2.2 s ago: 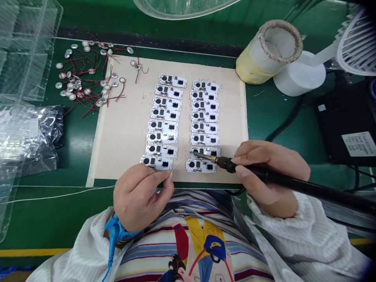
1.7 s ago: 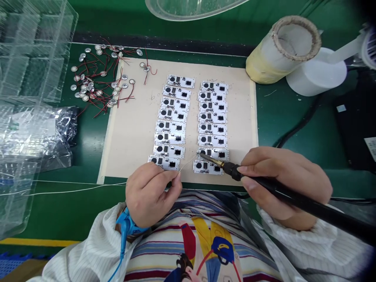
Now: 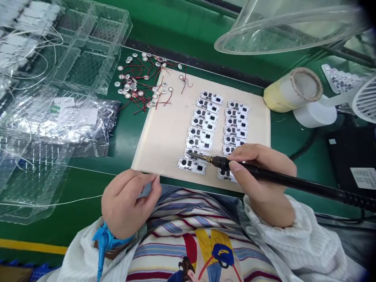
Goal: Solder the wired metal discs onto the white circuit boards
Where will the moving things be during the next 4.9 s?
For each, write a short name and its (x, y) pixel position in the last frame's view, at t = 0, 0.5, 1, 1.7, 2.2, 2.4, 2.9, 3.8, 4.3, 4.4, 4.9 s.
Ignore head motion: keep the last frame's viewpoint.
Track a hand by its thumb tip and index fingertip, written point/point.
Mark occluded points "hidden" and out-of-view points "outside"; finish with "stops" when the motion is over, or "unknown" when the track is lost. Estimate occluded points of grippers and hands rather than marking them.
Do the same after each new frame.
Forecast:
black soldering iron: (276, 178) (270, 177) (263, 196) (269, 192) (264, 191) (259, 200) (272, 199) (260, 201) (256, 212) (254, 215) (257, 209)
thin silver solder wire: (88, 197) (92, 196) (94, 194) (94, 194) (97, 192) (97, 192) (95, 193) (84, 208) stops
left hand: (153, 177)/(159, 181) (156, 175)/(160, 179) (159, 175)/(160, 178) (159, 175)/(161, 178) (161, 172)/(161, 176) (162, 173)/(162, 177) (160, 173)/(162, 177) (154, 185)/(155, 191) stops
right hand: (228, 165)/(233, 164) (223, 165)/(228, 164) (221, 172)/(221, 176) (227, 170)/(230, 172) (223, 168)/(225, 171) (219, 174)/(221, 178) (232, 175)/(234, 178) (218, 179)/(220, 185) (215, 185)/(218, 191) (213, 187)/(216, 192) (220, 183)/(219, 189)

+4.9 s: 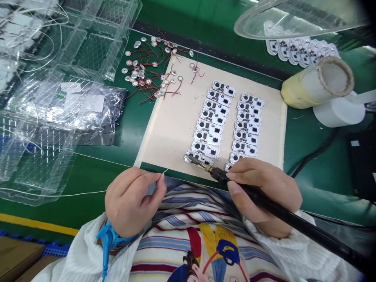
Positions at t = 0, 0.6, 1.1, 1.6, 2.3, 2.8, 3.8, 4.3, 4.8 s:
black soldering iron: (273, 208) (267, 211) (294, 234) (276, 241) (343, 211) (343, 217) (346, 221) (339, 218) (342, 231)
thin silver solder wire: (91, 193) (96, 190) (90, 194) (135, 206) (163, 197) (159, 195) (161, 193) (162, 191) (161, 188)
left hand: (159, 176)/(162, 180) (164, 175)/(163, 178) (165, 187)/(169, 190) (199, 216)/(206, 220) (210, 191)/(217, 199) (211, 191)/(212, 197) (212, 189)/(213, 195) (213, 188)/(215, 194) (212, 188)/(210, 192)
right hand: (230, 179)/(231, 184) (226, 184)/(228, 188) (248, 202)/(246, 198) (257, 217)/(242, 212) (286, 186)/(297, 195) (285, 189)/(298, 200) (294, 191)/(307, 205) (286, 191)/(298, 204) (287, 197)/(297, 208)

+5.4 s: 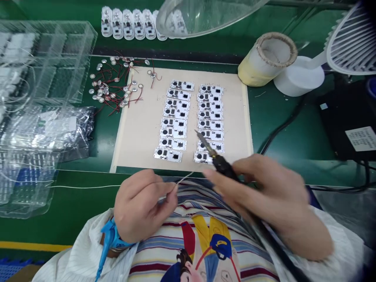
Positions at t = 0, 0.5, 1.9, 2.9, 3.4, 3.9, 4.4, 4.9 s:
black soldering iron: (250, 211) (251, 193) (250, 190) (247, 197) (249, 198) (248, 201) (247, 203) (247, 206)
thin silver solder wire: (103, 186) (66, 197) (93, 173) (97, 174) (98, 176) (101, 175) (101, 176) (100, 178)
left hand: (174, 186)/(174, 189) (148, 179)/(148, 182) (157, 159)/(157, 164) (160, 161)/(160, 165) (162, 163)/(160, 166) (162, 163)/(162, 165) (163, 163)/(162, 166) (163, 165)/(163, 168)
right hand: (227, 181)/(215, 173) (212, 167)/(208, 165) (215, 167)/(218, 165) (214, 170)/(217, 170) (216, 171)/(221, 173) (214, 174)/(217, 174) (213, 174)/(217, 174) (212, 176)/(216, 177)

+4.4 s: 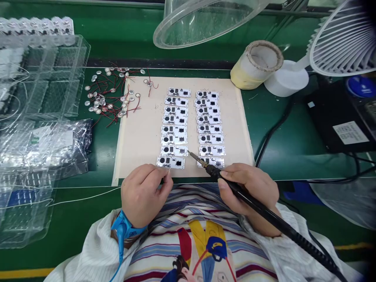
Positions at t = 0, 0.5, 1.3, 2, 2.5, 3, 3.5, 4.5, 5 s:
black soldering iron: (257, 207) (257, 210) (255, 212) (249, 215) (253, 212) (250, 215) (254, 216) (251, 222) (253, 226)
thin silver solder wire: (106, 193) (104, 195) (100, 202) (103, 200) (103, 201) (105, 200) (104, 202) (106, 202) (107, 202)
left hand: (167, 172)/(167, 175) (167, 174)/(168, 177) (164, 180)/(164, 185) (166, 179)/(166, 184) (166, 181)/(166, 187) (167, 180)/(166, 185) (166, 182)/(167, 187) stops
right hand: (219, 179)/(224, 179) (219, 182)/(223, 182) (223, 187)/(226, 190) (217, 191)/(221, 195) (224, 190)/(226, 195) (220, 190)/(224, 196) (224, 193)/(227, 196) (220, 196)/(224, 201) (220, 199)/(223, 204)

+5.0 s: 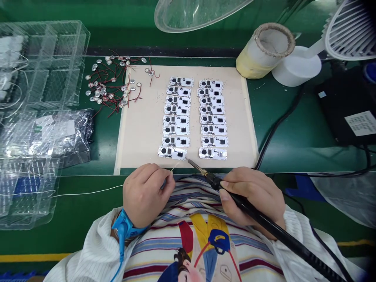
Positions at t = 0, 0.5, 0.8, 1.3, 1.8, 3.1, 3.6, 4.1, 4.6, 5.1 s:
black soldering iron: (255, 213) (281, 216) (240, 206) (350, 207) (327, 200) (321, 208) (325, 209) (320, 213) stops
thin silver solder wire: (108, 189) (98, 195) (116, 197) (161, 169) (162, 168) stops
left hand: (169, 173)/(168, 178) (171, 179)/(172, 184) (192, 191)/(199, 191) (215, 170)/(216, 173) stops
right hand: (221, 188)/(225, 191) (229, 183)/(229, 179) (224, 179)/(214, 179) (297, 180)/(307, 179) (278, 174)/(286, 176) (277, 180)/(284, 184) (281, 181)/(287, 185) (274, 183)/(283, 187) (274, 182)/(283, 187) (275, 183)/(285, 190)

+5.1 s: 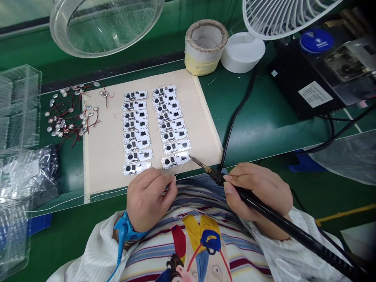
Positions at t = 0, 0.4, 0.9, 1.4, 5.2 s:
black soldering iron: (262, 208) (262, 213) (262, 213) (268, 211) (271, 80)
left hand: (173, 178)/(173, 182) (174, 179)/(174, 182) (175, 179)/(175, 182) (174, 178)/(174, 181) (75, 159)/(80, 148)
right hand: (226, 182)/(230, 188) (226, 184)/(229, 190) (226, 186)/(230, 191) (232, 182)/(233, 186) (239, 53)/(235, 45)

